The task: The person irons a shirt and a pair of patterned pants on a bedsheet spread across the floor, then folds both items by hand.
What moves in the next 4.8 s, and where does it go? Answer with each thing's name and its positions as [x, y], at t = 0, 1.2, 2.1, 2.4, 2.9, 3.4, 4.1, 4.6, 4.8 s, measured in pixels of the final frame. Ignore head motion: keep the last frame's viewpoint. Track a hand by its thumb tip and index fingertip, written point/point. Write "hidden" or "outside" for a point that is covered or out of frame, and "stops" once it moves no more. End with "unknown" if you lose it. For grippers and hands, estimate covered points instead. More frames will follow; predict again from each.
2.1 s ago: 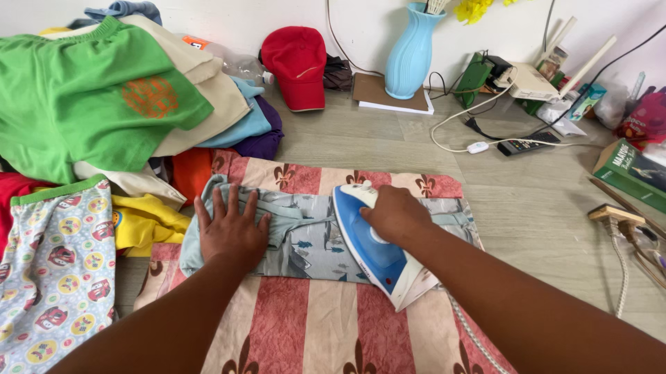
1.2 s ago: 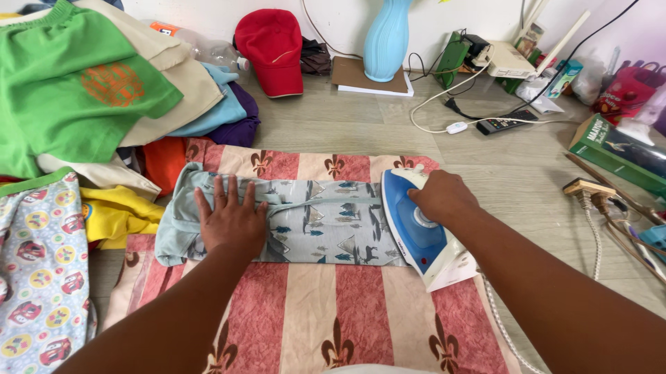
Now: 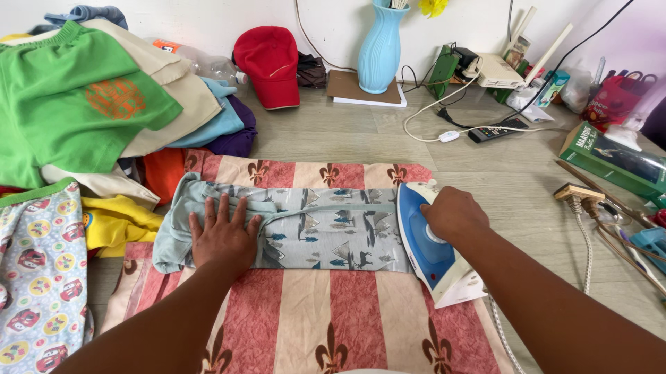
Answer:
blue and white steam iron: [437, 242] [509, 179] [511, 182] [514, 187] [517, 199] [514, 204] stops
left hand: [257, 217]/[242, 196] [257, 216]/[243, 195] [257, 217]/[243, 197] [257, 217]/[242, 196] [256, 216]/[242, 196] [255, 217]/[239, 196] [205, 213]/[164, 209] [203, 192]/[185, 194] [228, 183]/[215, 179]
right hand: [422, 209]/[442, 211] [520, 184]/[528, 178] [512, 200]/[527, 186] [513, 206]/[522, 195] [509, 225]/[521, 214] [502, 227]/[532, 228] [407, 219]/[437, 205] [353, 210]/[345, 202] [342, 202]/[329, 202]

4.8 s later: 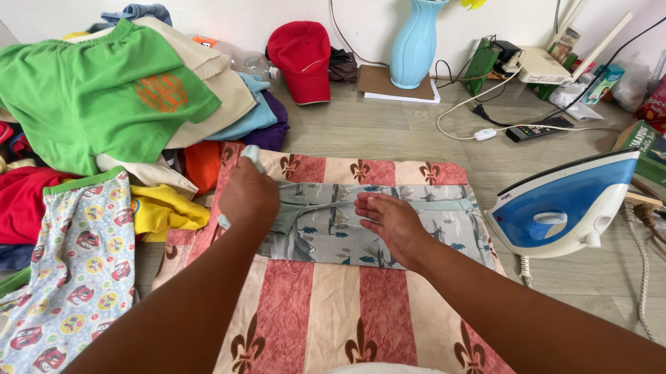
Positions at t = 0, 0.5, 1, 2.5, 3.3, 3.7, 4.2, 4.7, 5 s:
grey-blue mountain print shirt: [346, 225] [368, 224] [383, 223] [400, 222] [347, 228] [354, 233] [373, 248] stops
left hand: [262, 177]/[250, 173] [350, 188]/[338, 177] [345, 182]/[345, 180] [357, 184]/[345, 181] [291, 240]/[290, 248] [316, 264]/[317, 277] [329, 222]/[311, 236] [323, 194]/[329, 180] [336, 182]/[332, 179]
right hand: [372, 198]/[358, 198] [381, 169]/[347, 190] [372, 212]/[371, 202] [422, 232]/[426, 228] [377, 222]/[393, 239] [386, 216]/[392, 214] [407, 210]/[420, 192] [390, 182]/[394, 197] [395, 178]/[390, 183]

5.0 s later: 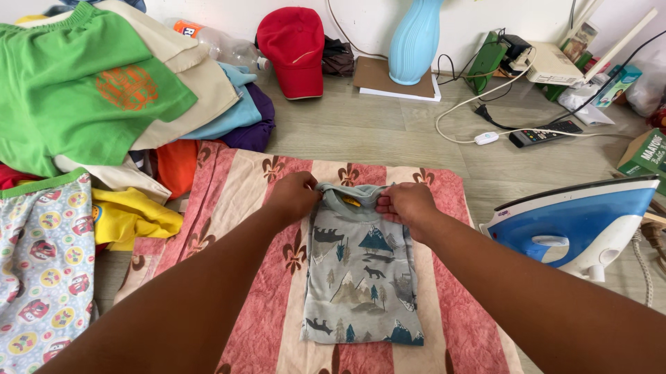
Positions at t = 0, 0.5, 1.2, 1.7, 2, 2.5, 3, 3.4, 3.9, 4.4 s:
blue and white steam iron: [568, 229] [568, 229] [568, 229] [568, 229] [568, 229] [568, 229] [568, 229] [568, 229] [549, 206] [490, 230]
left hand: [321, 194]/[317, 189] [328, 192]/[325, 183] [320, 176]/[301, 178] [361, 230]/[340, 195] [362, 233]/[344, 198] [370, 244]/[354, 205] [366, 242]/[348, 201] [357, 235]/[339, 198] [355, 235]/[337, 198] [352, 235]/[333, 200]
right hand: [386, 191]/[381, 196] [332, 255]/[379, 192] [337, 242]/[371, 191] [352, 246]/[376, 191] [351, 256]/[376, 201] [415, 253]/[465, 220] [460, 261]/[537, 247] [513, 266]/[583, 288] [547, 216]/[571, 225] [479, 195]/[509, 200]

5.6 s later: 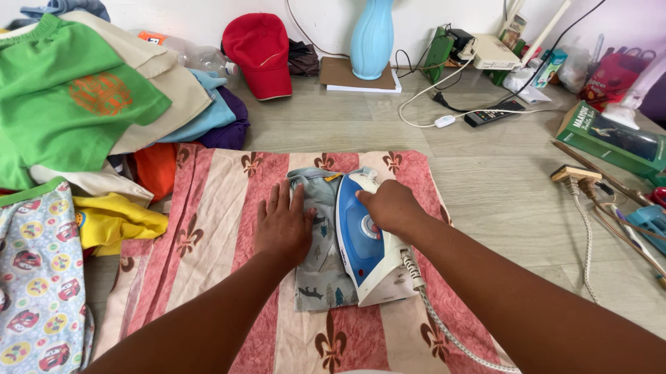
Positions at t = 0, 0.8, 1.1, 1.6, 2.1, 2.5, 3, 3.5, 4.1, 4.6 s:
blue and white steam iron: [371, 237] [371, 250] [373, 235] [367, 255] [365, 267] [361, 263] [353, 260] [340, 259] [325, 277] [358, 273]
left hand: [313, 210]/[298, 184] [315, 219]/[308, 193] [306, 225]/[307, 195] [299, 224]/[297, 198] [292, 208]/[298, 189] [291, 202]/[302, 184] [286, 203]/[299, 186] [281, 200]/[290, 187] [278, 191]/[280, 183] [278, 192]/[276, 183]
right hand: [357, 194]/[375, 218] [356, 202]/[373, 227] [358, 188]/[373, 212] [350, 209]/[371, 225] [341, 228]/[366, 233] [333, 233]/[359, 236] [320, 227]/[345, 220] [307, 223]/[334, 225] [289, 245]/[314, 234] [335, 238]/[364, 232]

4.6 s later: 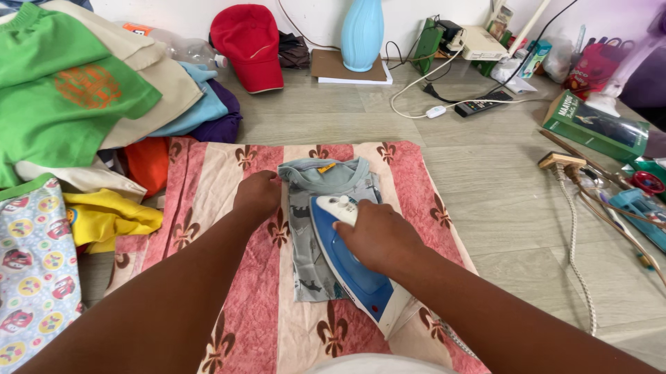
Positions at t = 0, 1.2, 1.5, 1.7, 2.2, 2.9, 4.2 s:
blue and white steam iron: [359, 260] [379, 254] [383, 251] [387, 234] [392, 226] [392, 214] [363, 255]
left hand: [277, 184]/[274, 175] [295, 206]/[292, 181] [296, 206]/[294, 180] [297, 207]/[295, 180] [297, 207]/[295, 180] [297, 207]/[296, 182] [303, 228]/[292, 182]
right hand: [336, 226]/[364, 221] [361, 213]/[386, 223] [369, 208]/[392, 220] [371, 192]/[396, 198] [374, 185]/[398, 195] [377, 179]/[385, 188] [342, 214]/[364, 216]

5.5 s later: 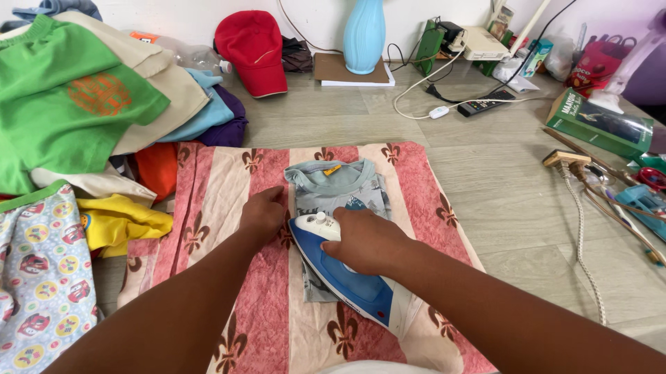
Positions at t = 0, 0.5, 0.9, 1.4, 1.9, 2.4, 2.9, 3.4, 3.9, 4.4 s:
blue and white steam iron: [350, 267] [355, 247] [368, 253] [368, 251] [359, 246] [369, 242] [374, 243] [374, 243] [372, 244] [359, 242]
left hand: [273, 206]/[279, 188] [282, 207]/[286, 196] [285, 202]/[285, 191] [284, 203]/[286, 197] [286, 201]/[286, 205] [307, 210]/[296, 188] [312, 209]/[303, 179] [291, 185]/[290, 158] [291, 167]/[292, 167] [300, 182]/[299, 180]
right hand: [324, 248]/[339, 221] [328, 223]/[345, 205] [339, 228]/[355, 204] [343, 229]/[357, 204] [331, 226]/[346, 204] [342, 214]/[361, 196] [351, 218]/[367, 198] [349, 215]/[366, 195] [349, 218]/[364, 198] [336, 221]/[351, 196]

